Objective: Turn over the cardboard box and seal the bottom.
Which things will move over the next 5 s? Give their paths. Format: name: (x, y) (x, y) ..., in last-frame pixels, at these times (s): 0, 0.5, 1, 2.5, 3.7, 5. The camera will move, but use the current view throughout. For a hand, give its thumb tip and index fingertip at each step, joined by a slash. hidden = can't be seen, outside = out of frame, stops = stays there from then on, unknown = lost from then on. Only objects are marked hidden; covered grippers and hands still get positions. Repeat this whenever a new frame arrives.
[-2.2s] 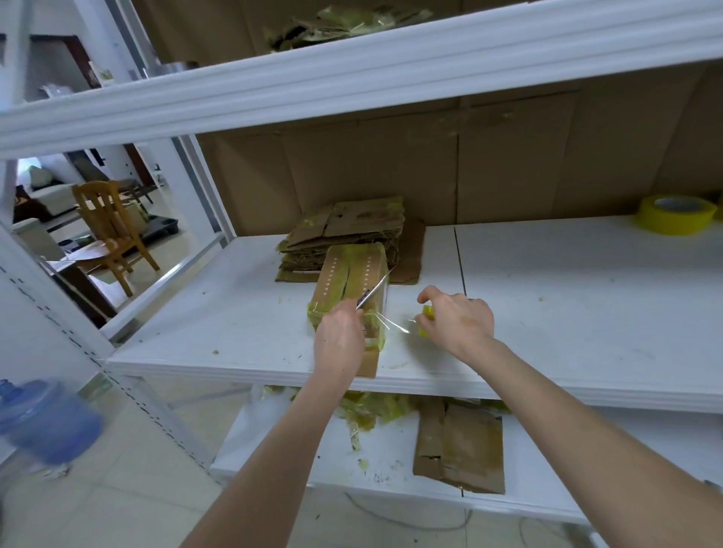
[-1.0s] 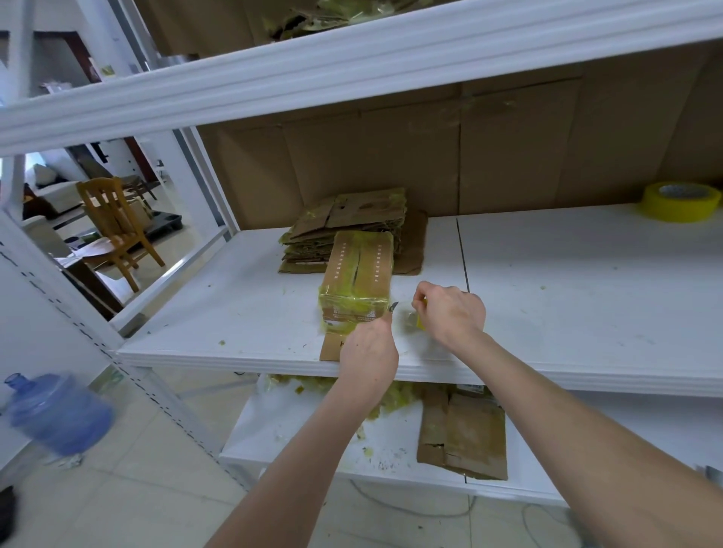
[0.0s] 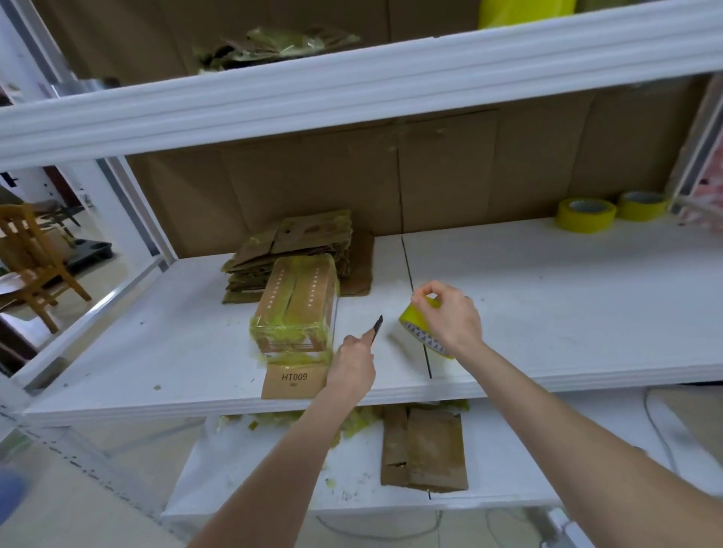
taped cardboard box with white dots: (295, 313) (295, 313) (295, 313) (262, 316) (278, 318) (230, 344)
yellow tape roll: (424, 327) (425, 331) (410, 318) (431, 335) stops
metal utility knife: (375, 329) (370, 346) stops
left hand: (364, 351)/(371, 328) (406, 307)/(403, 295) (396, 300)/(389, 307) (282, 328)/(264, 303) (252, 318)/(276, 327) (195, 368)/(179, 351)
right hand: (417, 291)/(416, 297) (413, 301)/(412, 307) (401, 300)/(395, 292) (306, 321)/(326, 315) (313, 333)/(336, 349) (258, 328)/(293, 290)

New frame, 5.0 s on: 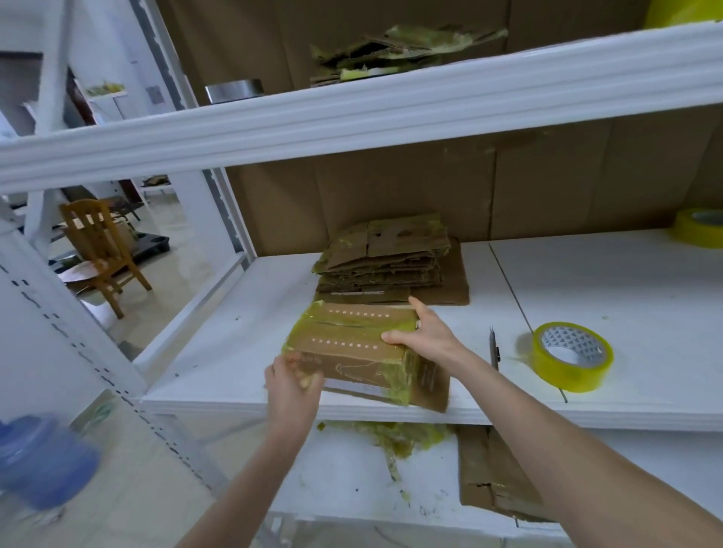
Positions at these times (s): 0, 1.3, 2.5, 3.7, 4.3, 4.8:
taped cardboard box with white dots: (356, 350) (403, 314) (403, 322) stops
yellow tape roll: (572, 356) (572, 356) (476, 313) (482, 334) (475, 323) (463, 326)
left hand: (317, 372)/(298, 352) (416, 335)/(411, 300) (457, 300)/(450, 293) (336, 327)/(342, 334) (349, 321)/(354, 328) (345, 319)/(356, 307)
right hand: (379, 335)/(405, 296) (421, 330)/(437, 303) (457, 313)/(469, 311) (464, 321)/(477, 316) (455, 320)/(470, 315) (442, 322)/(457, 321)

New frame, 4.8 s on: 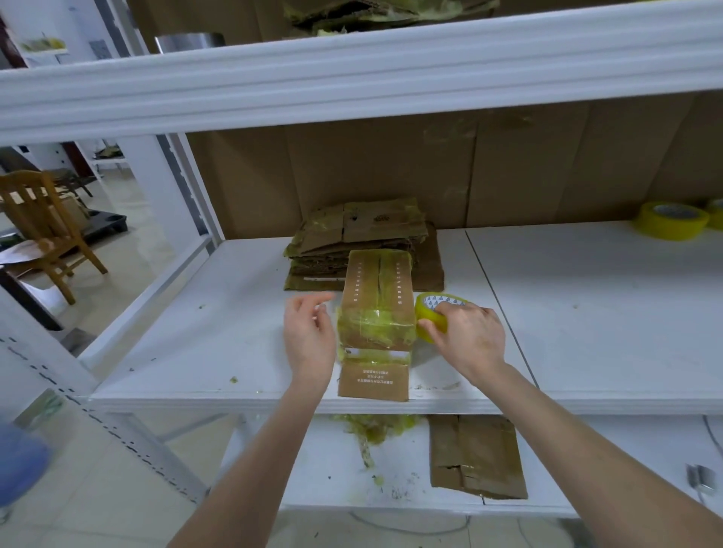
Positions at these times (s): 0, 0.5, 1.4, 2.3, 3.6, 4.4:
yellow tape roll: (442, 316) (442, 333) (451, 341) (445, 340) (471, 338) (497, 342)
metal utility knife: hidden hidden (502, 315) (402, 311) (441, 331) (437, 341)
left hand: (320, 309)/(332, 296) (407, 336)/(397, 318) (420, 329)/(404, 302) (381, 324)/(380, 323) (412, 372)/(424, 319) (408, 368)/(419, 342)
right hand: (421, 313)/(435, 311) (432, 337)/(434, 324) (512, 345)/(512, 353) (436, 341)/(440, 321) (470, 312)/(462, 319) (486, 302)/(476, 313)

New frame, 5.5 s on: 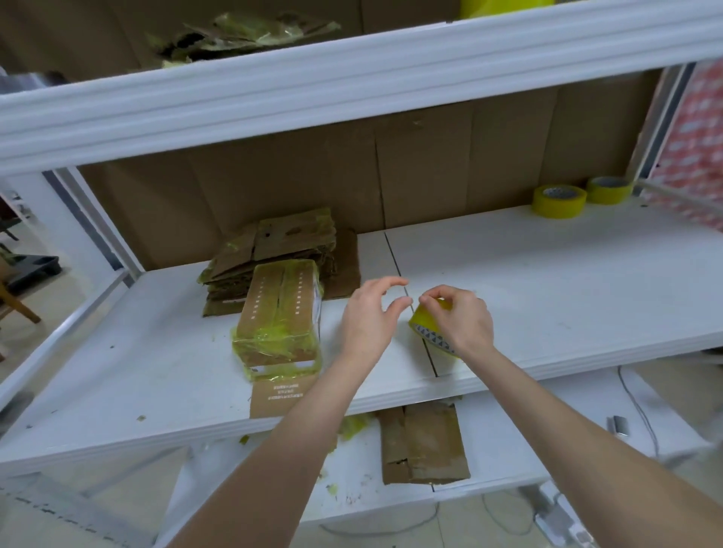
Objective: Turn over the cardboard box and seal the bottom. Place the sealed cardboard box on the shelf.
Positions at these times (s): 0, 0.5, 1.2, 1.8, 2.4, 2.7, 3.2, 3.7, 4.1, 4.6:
taped cardboard box with white dots: (280, 322) (280, 322) (280, 322) (275, 327) (282, 327) (279, 328) (280, 324) (291, 245) (429, 249) (607, 236)
yellow tape roll: (433, 325) (412, 321) (438, 325) (430, 331) stops
left hand: (407, 296)/(407, 283) (390, 292)/(392, 300) (240, 372)/(248, 342) (268, 350)/(239, 315) (244, 356)/(241, 332) (255, 340)/(233, 319) (235, 335)/(258, 335) (258, 282)/(256, 262) (388, 290)/(380, 263) (635, 260)/(600, 260)
right hand: (424, 291)/(421, 296) (406, 298)/(401, 295) (387, 325)/(382, 311) (279, 347)/(306, 304) (309, 348)/(322, 309) (289, 339)/(318, 325) (300, 329)/(304, 339) (317, 277)/(324, 274) (473, 271)/(502, 260) (679, 281)/(678, 239)

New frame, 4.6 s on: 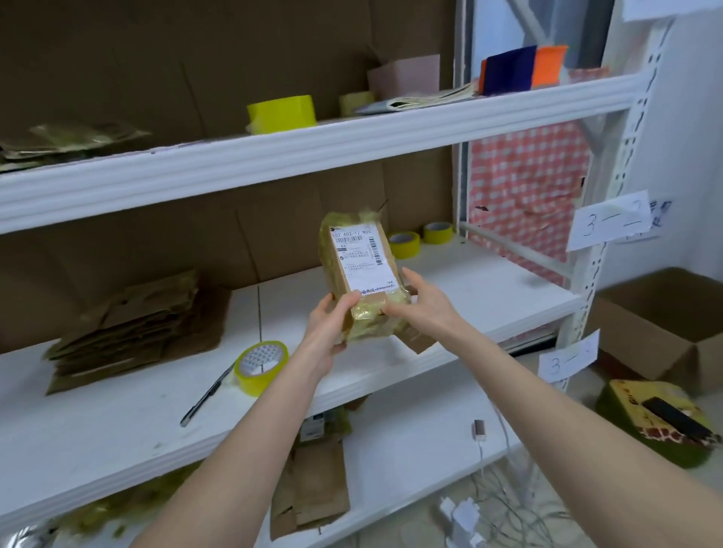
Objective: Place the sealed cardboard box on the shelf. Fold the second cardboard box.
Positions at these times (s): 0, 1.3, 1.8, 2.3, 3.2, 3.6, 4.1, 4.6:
taped cardboard box with white dots: (364, 275) (439, 255) (445, 247) stops
cardboard box printed BAHA: (127, 310) (127, 310) (127, 310) (127, 310) (127, 310) (142, 306) (118, 307) (96, 356)
left hand: (360, 292)/(348, 294) (438, 252)/(428, 248) (381, 287)/(368, 271) (287, 337)/(276, 312) (110, 345)/(100, 331) (75, 336)/(70, 331) outside outside
right hand: (379, 303)/(389, 273) (466, 247)/(460, 231) (408, 282)/(401, 263) (308, 334)/(301, 312) (142, 318)/(154, 297) (153, 290)/(178, 284) (122, 311)/(139, 300) (92, 381)/(106, 360)

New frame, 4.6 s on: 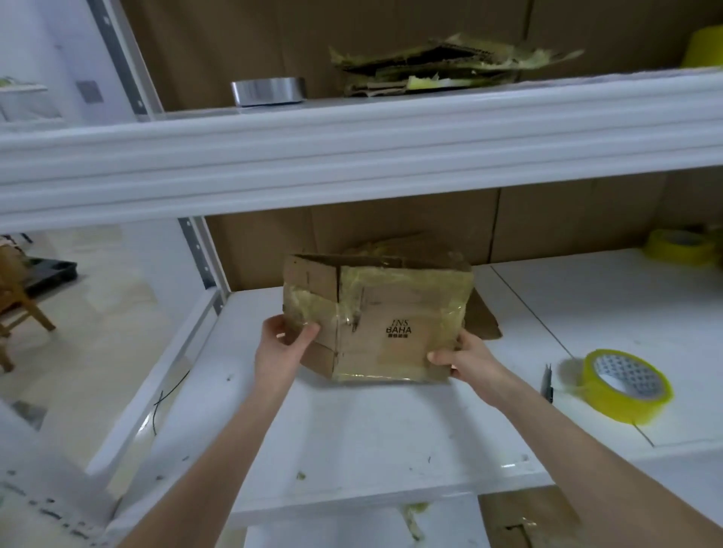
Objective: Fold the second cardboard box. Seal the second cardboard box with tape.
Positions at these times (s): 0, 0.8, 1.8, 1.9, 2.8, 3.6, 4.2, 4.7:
yellow tape roll: (625, 385) (625, 385) (625, 385) (625, 385) (625, 385) (625, 385) (627, 384) (524, 314)
cardboard box printed BAHA: (376, 320) (379, 364) (390, 374) (389, 374) (389, 377) (388, 373) (377, 369) (380, 369)
left hand: (319, 322)/(292, 318) (360, 401)/(334, 356) (349, 381)/(349, 350) (354, 383)/(326, 318) (371, 382)/(360, 325) (406, 371)/(396, 318) (404, 371)/(397, 323) (400, 372)/(386, 322)
right hand: (426, 357)/(427, 334) (436, 376)/(448, 329) (435, 346)/(439, 322) (430, 348)/(442, 318) (425, 348)/(426, 314) (413, 365)/(422, 315) (596, 390)/(589, 365) (540, 312)/(524, 293)

